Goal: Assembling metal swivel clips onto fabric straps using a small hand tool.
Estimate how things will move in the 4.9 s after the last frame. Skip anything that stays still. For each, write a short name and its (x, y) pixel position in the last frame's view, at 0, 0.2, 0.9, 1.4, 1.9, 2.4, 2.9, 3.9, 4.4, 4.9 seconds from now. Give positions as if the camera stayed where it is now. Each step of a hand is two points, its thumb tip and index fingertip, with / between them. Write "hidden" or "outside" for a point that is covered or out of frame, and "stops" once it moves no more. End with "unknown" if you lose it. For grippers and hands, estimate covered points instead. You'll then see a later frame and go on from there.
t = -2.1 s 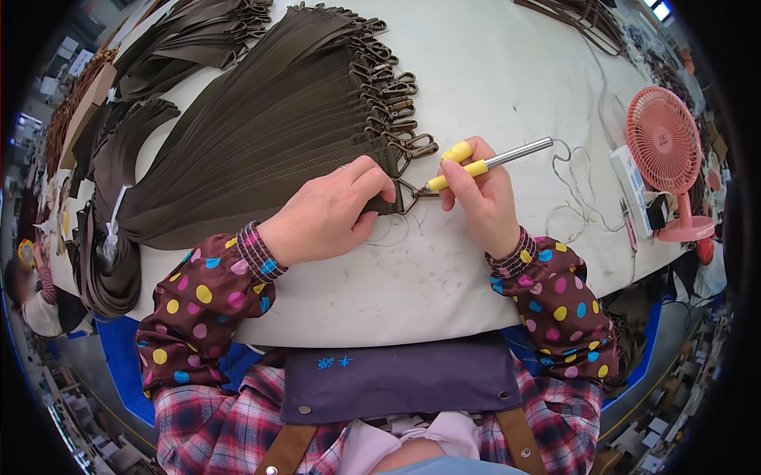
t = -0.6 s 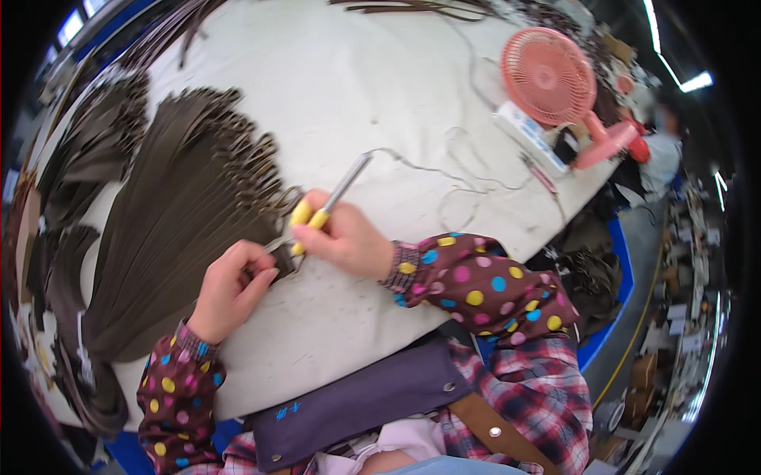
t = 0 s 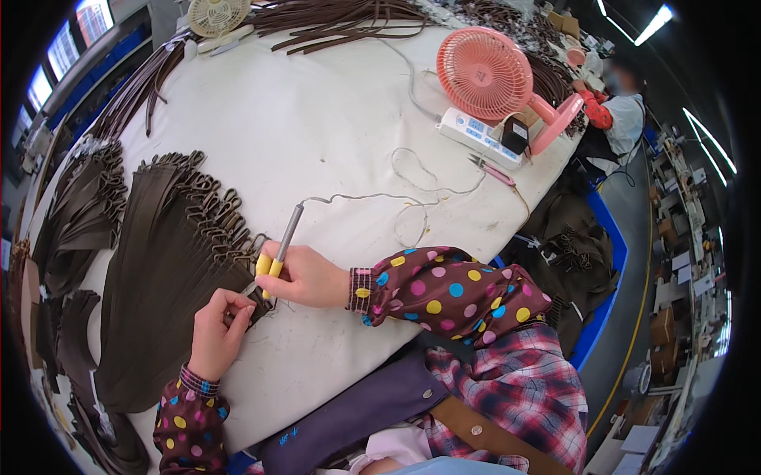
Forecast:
corded silver pen tool with yellow grip: (287, 241) (303, 243) (303, 256) (301, 259) (301, 260) (305, 247) (278, 252) (273, 252) (301, 257) (304, 257)
olive webbing strap with metal swivel clip: (252, 309) (261, 298) (263, 301) (262, 302) (260, 302) (260, 295) (250, 311) (250, 313) (258, 322) (254, 322)
left hand: (248, 308)/(244, 304) (257, 300)/(253, 296) (260, 308)/(253, 303) (259, 310)/(254, 305) (259, 309)/(254, 304) (261, 342)/(260, 332) (248, 312)/(246, 300) (245, 316)/(243, 306) (260, 310)/(263, 299) (265, 308)/(264, 296)
right hand: (260, 280)/(269, 274) (270, 276)/(279, 271) (275, 288)/(284, 277) (273, 290)/(285, 281) (274, 291)/(284, 281) (274, 281)/(284, 274) (258, 286)/(271, 277) (256, 289)/(266, 279) (271, 293)/(283, 282) (274, 290)/(285, 282)

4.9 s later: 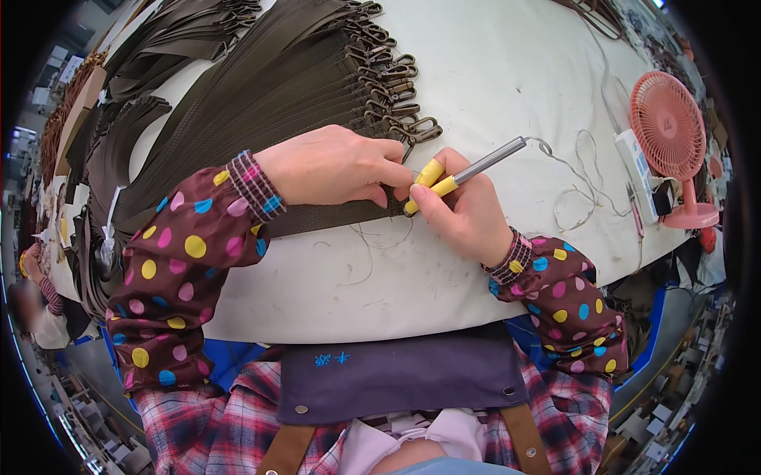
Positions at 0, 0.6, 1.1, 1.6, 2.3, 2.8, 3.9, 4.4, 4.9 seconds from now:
left hand: (383, 203)/(389, 189) (390, 198)/(391, 189) (393, 202)/(393, 186) (389, 195)/(385, 182) (384, 182)/(379, 170) (381, 182)/(376, 168) (382, 174)/(374, 173) unknown
right hand: (413, 191)/(426, 187) (406, 196)/(425, 191) (404, 197)/(425, 191) (408, 186)/(427, 184) (407, 174)/(423, 172) (408, 174)/(428, 173) (402, 182)/(421, 180) stops

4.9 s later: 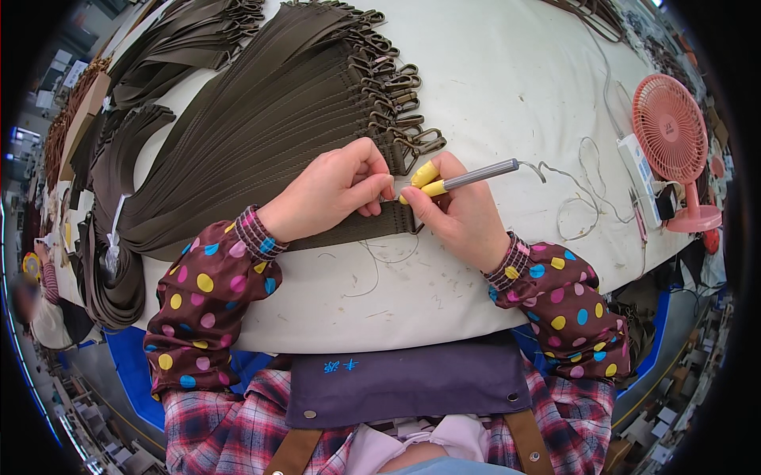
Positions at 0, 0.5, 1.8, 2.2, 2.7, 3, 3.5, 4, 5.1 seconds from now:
corded silver pen tool with yellow grip: (459, 182) (494, 183) (467, 208) (466, 209) (476, 203) (475, 201) (473, 203) (477, 191) (493, 184)
olive webbing strap with metal swivel clip: (372, 223) (376, 220) (391, 220) (391, 220) (383, 225) (384, 230) (383, 230) (379, 223) (392, 224)
left hand: (390, 180)/(381, 181) (361, 233)/(349, 208) (384, 214)/(372, 209) (384, 212)/(373, 209) (385, 208)/(381, 197) (389, 223)/(390, 215) (394, 217)/(392, 209) (387, 198)/(383, 194) (405, 203)/(396, 189)
right hand: (406, 191)/(427, 188) (432, 184)/(447, 183) (412, 220)/(432, 212) (411, 219)/(431, 212) (421, 212)/(441, 208) (420, 211)/(440, 206) (419, 213)/(440, 207) (420, 199)/(438, 195) (435, 182)/(451, 183)

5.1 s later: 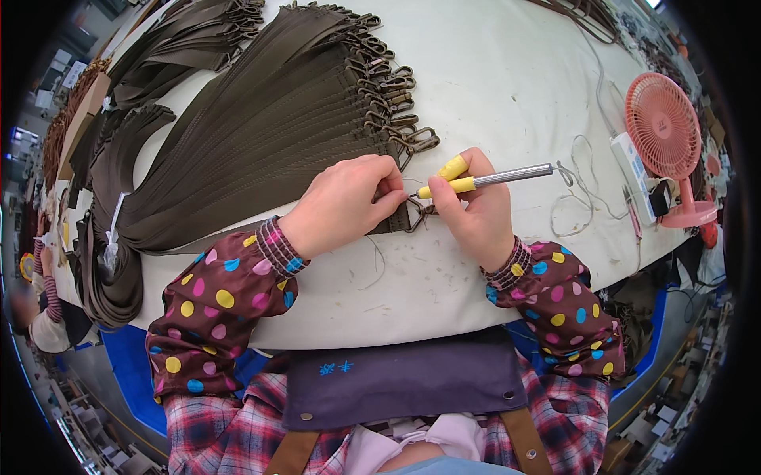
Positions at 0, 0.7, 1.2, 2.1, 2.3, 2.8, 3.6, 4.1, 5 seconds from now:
corded silver pen tool with yellow grip: (485, 180) (463, 182) (489, 177) (471, 181) (469, 177) (472, 165) (460, 172) stops
olive webbing strap with metal swivel clip: (386, 220) (377, 221) (376, 244) (356, 260) stops
olive webbing strap with metal swivel clip: (367, 151) (367, 151) (367, 151) (385, 195) (390, 192) (391, 190) (389, 190) (389, 190) (364, 202)
left hand: (400, 200)/(391, 187) (394, 187)/(379, 187) (384, 216)/(380, 202) (384, 215)/(382, 195) (382, 210)/(378, 196) (388, 209)/(378, 199) (381, 197)/(370, 188) (378, 201)/(370, 190) (387, 195)/(387, 183)
right hand: (429, 179)/(444, 180) (410, 189)/(429, 186) (431, 175)/(447, 176) (419, 187)/(432, 185) (415, 185)/(433, 180) (420, 173)/(436, 174) (411, 185)/(426, 179) (409, 183)/(431, 179) (407, 182)/(423, 179)

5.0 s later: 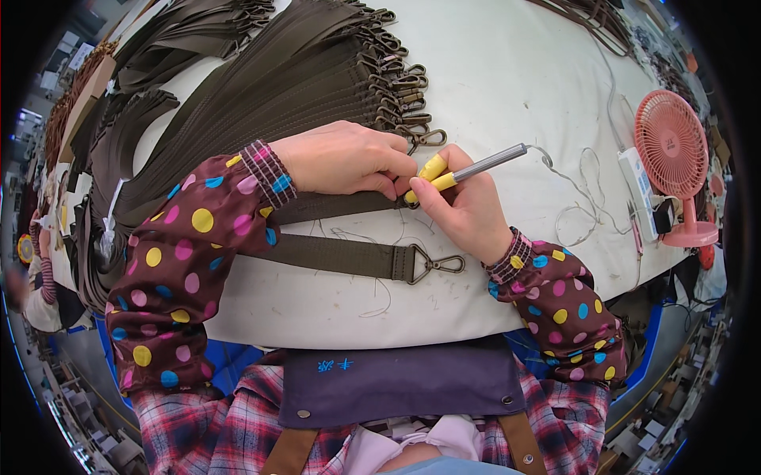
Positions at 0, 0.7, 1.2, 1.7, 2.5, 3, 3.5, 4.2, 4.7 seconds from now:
corded silver pen tool with yellow grip: (466, 173) (462, 176) (471, 169) (469, 168) (473, 172) (468, 172) (465, 172) (476, 171) (497, 174)
olive webbing strap with metal swivel clip: (369, 203) (369, 203) (378, 206) (379, 206) (383, 210) (378, 209) (377, 209) (378, 206) (383, 191)
left hand: (392, 196)/(393, 183) (398, 189)/(392, 179) (398, 181)/(387, 172) unknown
right hand: (413, 183)/(430, 181) (410, 187)/(430, 183) (418, 171)/(435, 172) (415, 172)/(435, 172) (419, 175)/(433, 175) (412, 177)/(431, 176) (411, 177)/(430, 175) (418, 174)/(434, 174) (441, 168)/(455, 169)

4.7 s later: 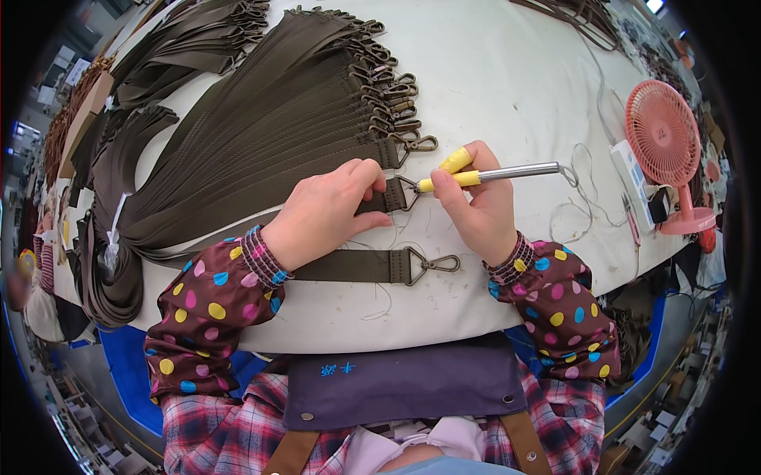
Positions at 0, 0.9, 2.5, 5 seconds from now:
corded silver pen tool with yellow grip: (487, 176) (457, 182) (456, 160) (455, 173)
olive webbing strap with metal swivel clip: (379, 198) (385, 200) (381, 201) (377, 214)
left hand: (384, 212)/(371, 190) (382, 197)/(368, 196) (383, 171)/(368, 171) unknown
right hand: (433, 173)/(447, 173) (405, 193)/(423, 188) (405, 169)/(425, 167) (402, 183)/(422, 179)

